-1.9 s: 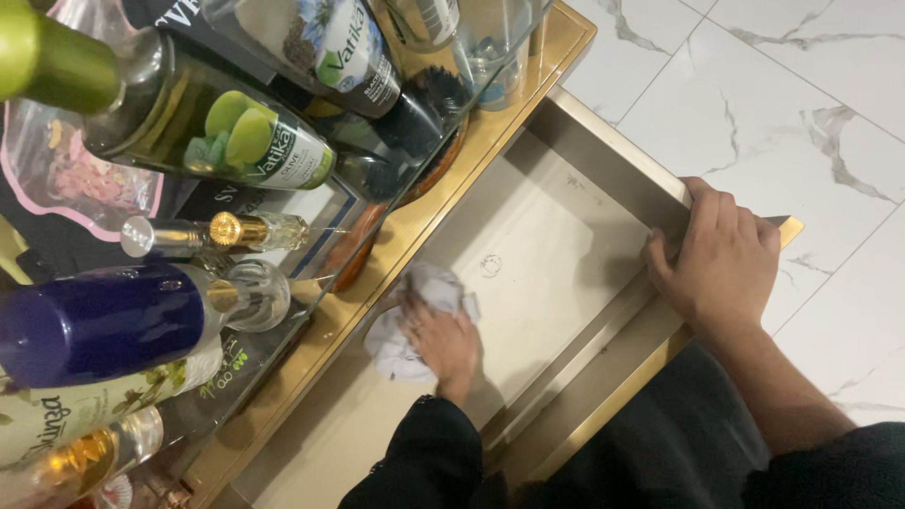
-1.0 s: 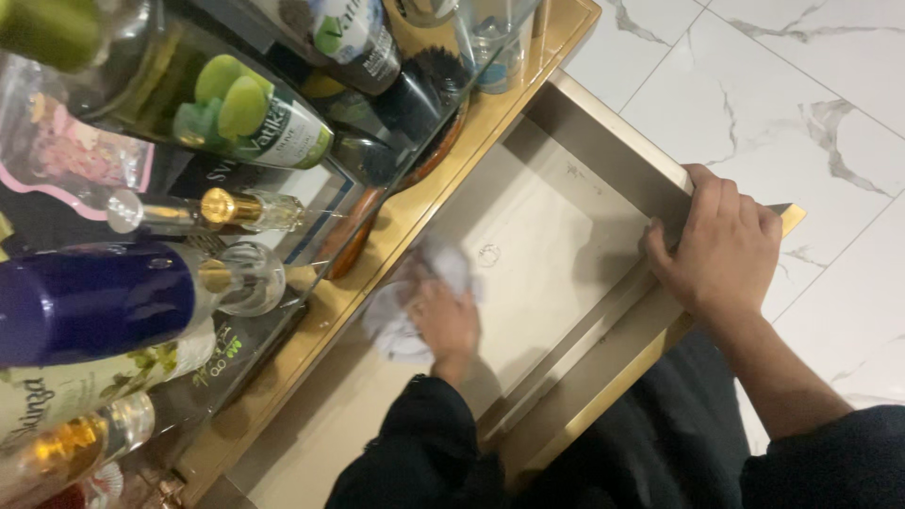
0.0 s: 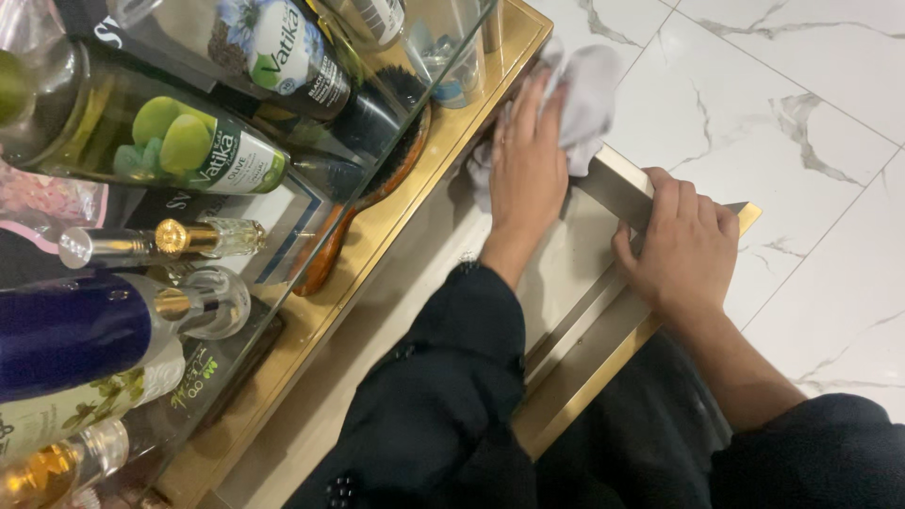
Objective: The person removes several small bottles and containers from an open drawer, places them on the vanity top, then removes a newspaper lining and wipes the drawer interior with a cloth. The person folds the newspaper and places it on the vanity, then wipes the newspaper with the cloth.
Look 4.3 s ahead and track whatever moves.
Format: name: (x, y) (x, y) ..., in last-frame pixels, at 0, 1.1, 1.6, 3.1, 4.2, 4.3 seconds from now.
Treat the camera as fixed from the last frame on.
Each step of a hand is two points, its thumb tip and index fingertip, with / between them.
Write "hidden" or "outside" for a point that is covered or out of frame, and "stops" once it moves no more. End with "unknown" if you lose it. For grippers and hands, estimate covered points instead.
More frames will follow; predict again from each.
light grey cloth: (566, 113) (682, 203) (658, 183) (362, 316) (291, 398) (303, 395)
left hand: (548, 140)/(561, 81) (700, 244)/(707, 202) (659, 261)/(657, 204) (358, 359)/(360, 338) (291, 414)/(290, 397) (308, 417)/(301, 396)
right hand: (624, 229)/(657, 172) (729, 218)/(739, 189) (656, 195)/(703, 141) (395, 336)/(392, 306) (331, 412)/(311, 392) (345, 412)/(324, 389)

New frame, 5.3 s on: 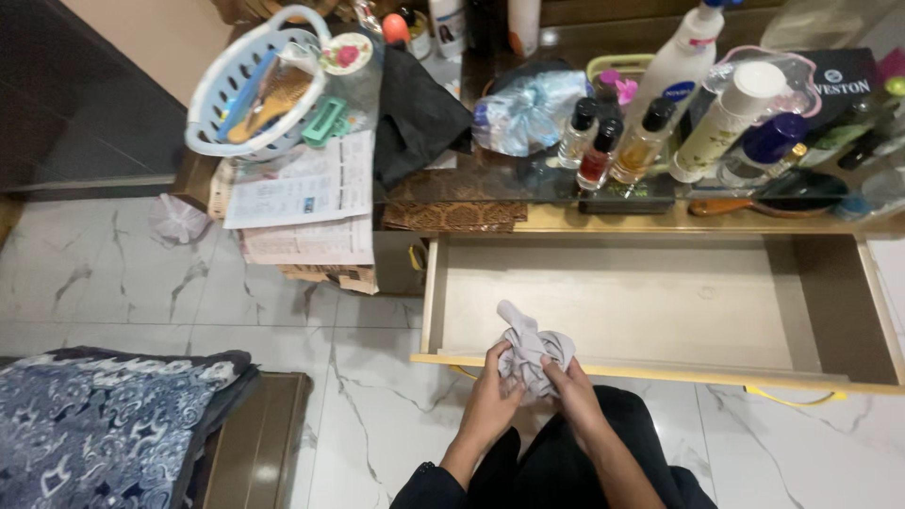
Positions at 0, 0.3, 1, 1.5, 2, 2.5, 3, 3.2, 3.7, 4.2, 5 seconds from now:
light grey cloth: (533, 353) (484, 354) (437, 311) (377, 275) (328, 214) (346, 215) (351, 204) (354, 204) (352, 211) (353, 218) (413, 181)
white printed paper sheets: (304, 198) (304, 198) (304, 198) (304, 198) (304, 198) (315, 220) (313, 211) (321, 213) (323, 219) (318, 227) (379, 194)
left hand: (522, 380)/(509, 343) (461, 366)/(458, 356) (412, 330)/(417, 315) (350, 307)/(355, 290) (206, 239)/(232, 244) (254, 250)/(245, 240) (214, 205)/(234, 204) (254, 225)/(246, 220) (252, 216)/(253, 217) (252, 230)/(252, 215) (314, 199)/(319, 189)
right hand: (545, 360)/(542, 353) (502, 351)/(496, 338) (426, 320)/(427, 309) (381, 274)/(380, 269) (326, 206)/(333, 209) (338, 217)/(354, 219) (348, 208)/(360, 208) (351, 208)/(364, 208) (348, 210)/(364, 206) (349, 217)/(361, 214) (412, 186)/(432, 170)

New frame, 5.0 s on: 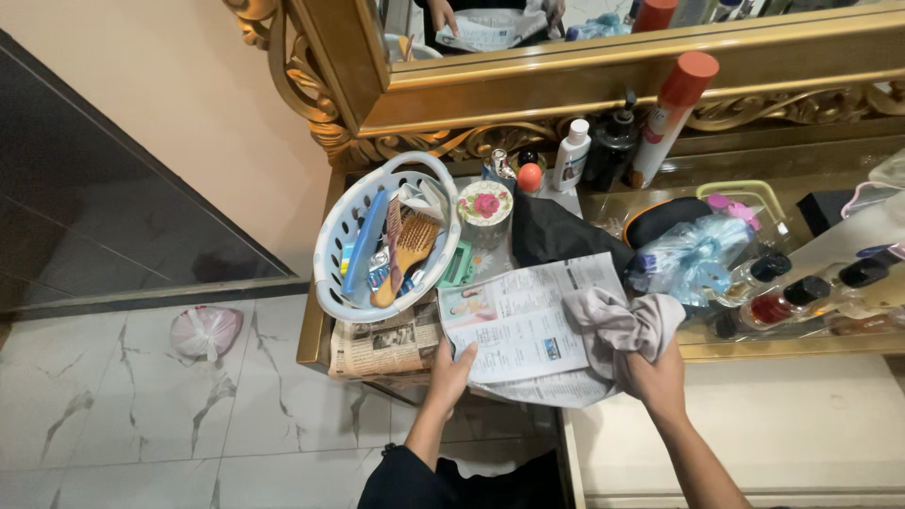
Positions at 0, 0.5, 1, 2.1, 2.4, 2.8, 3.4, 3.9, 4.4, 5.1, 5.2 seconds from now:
light grey cloth: (622, 331) (581, 304) (540, 316) (568, 331) (598, 332) (621, 323) (650, 348) (681, 348) (727, 289) (539, 330) (549, 316)
white printed paper sheets: (530, 328) (538, 339) (561, 344) (548, 338) (544, 335) (539, 338) (550, 342) (561, 343) (538, 323) (546, 319) (548, 319)
left hand: (473, 346)/(466, 328) (503, 350)/(452, 316) (512, 367)/(491, 325) (506, 346)/(490, 309) (507, 343)/(492, 307) (510, 353)/(470, 308) (472, 325)/(463, 317) (453, 288)/(495, 308) (476, 337)/(465, 302) (482, 338)/(469, 295) (482, 343)/(468, 299)
right hand: (627, 339)/(644, 318) (559, 348)/(570, 287) (509, 350)/(507, 298) (524, 360)/(529, 313) (557, 355)/(557, 309) (597, 346)/(605, 299) (641, 343)/(636, 318) (667, 351)/(663, 340) (683, 297)/(758, 271) (502, 360)/(490, 320) (508, 342)/(501, 302)

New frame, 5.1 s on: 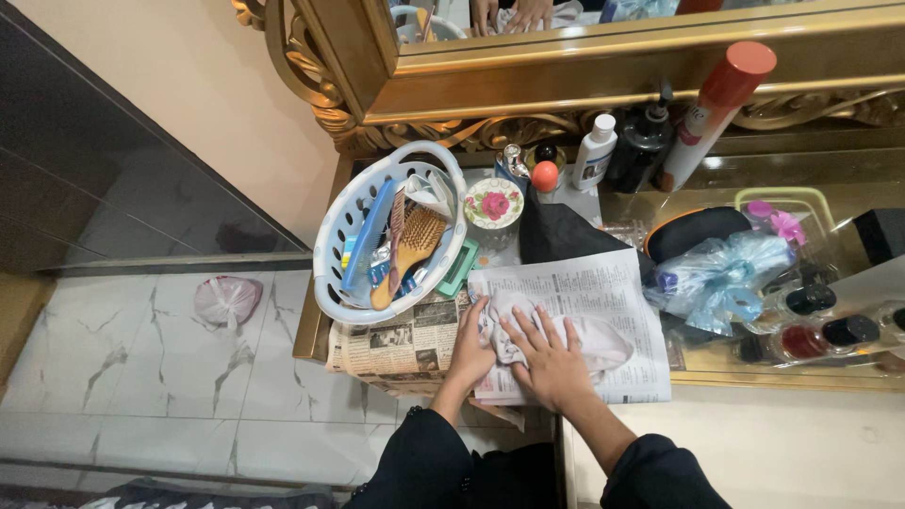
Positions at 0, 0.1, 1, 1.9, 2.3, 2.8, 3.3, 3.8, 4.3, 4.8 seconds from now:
light grey cloth: (559, 339) (571, 325) (555, 306) (648, 361) (686, 363) (672, 377) (622, 435) outside outside outside
white printed paper sheets: (568, 325) (570, 326) (573, 332) (567, 330) (564, 329) (565, 350) (639, 377) (702, 448) (796, 454) (796, 497)
left hand: (497, 341)/(487, 294) (497, 345)/(486, 298) (500, 345)/(488, 295) (501, 343)/(492, 293) (499, 345)/(489, 295) (493, 344)/(463, 309) (534, 432)/(543, 420) outside/(657, 500) (683, 480)/(667, 460) outside
right hand: (516, 367)/(507, 323) (524, 349)/(520, 305) (516, 326)/(511, 284) (605, 381)/(608, 333) (653, 396)/(657, 342) (668, 405)/(684, 373) (621, 461)/(617, 379) outside/(716, 452) outside outside

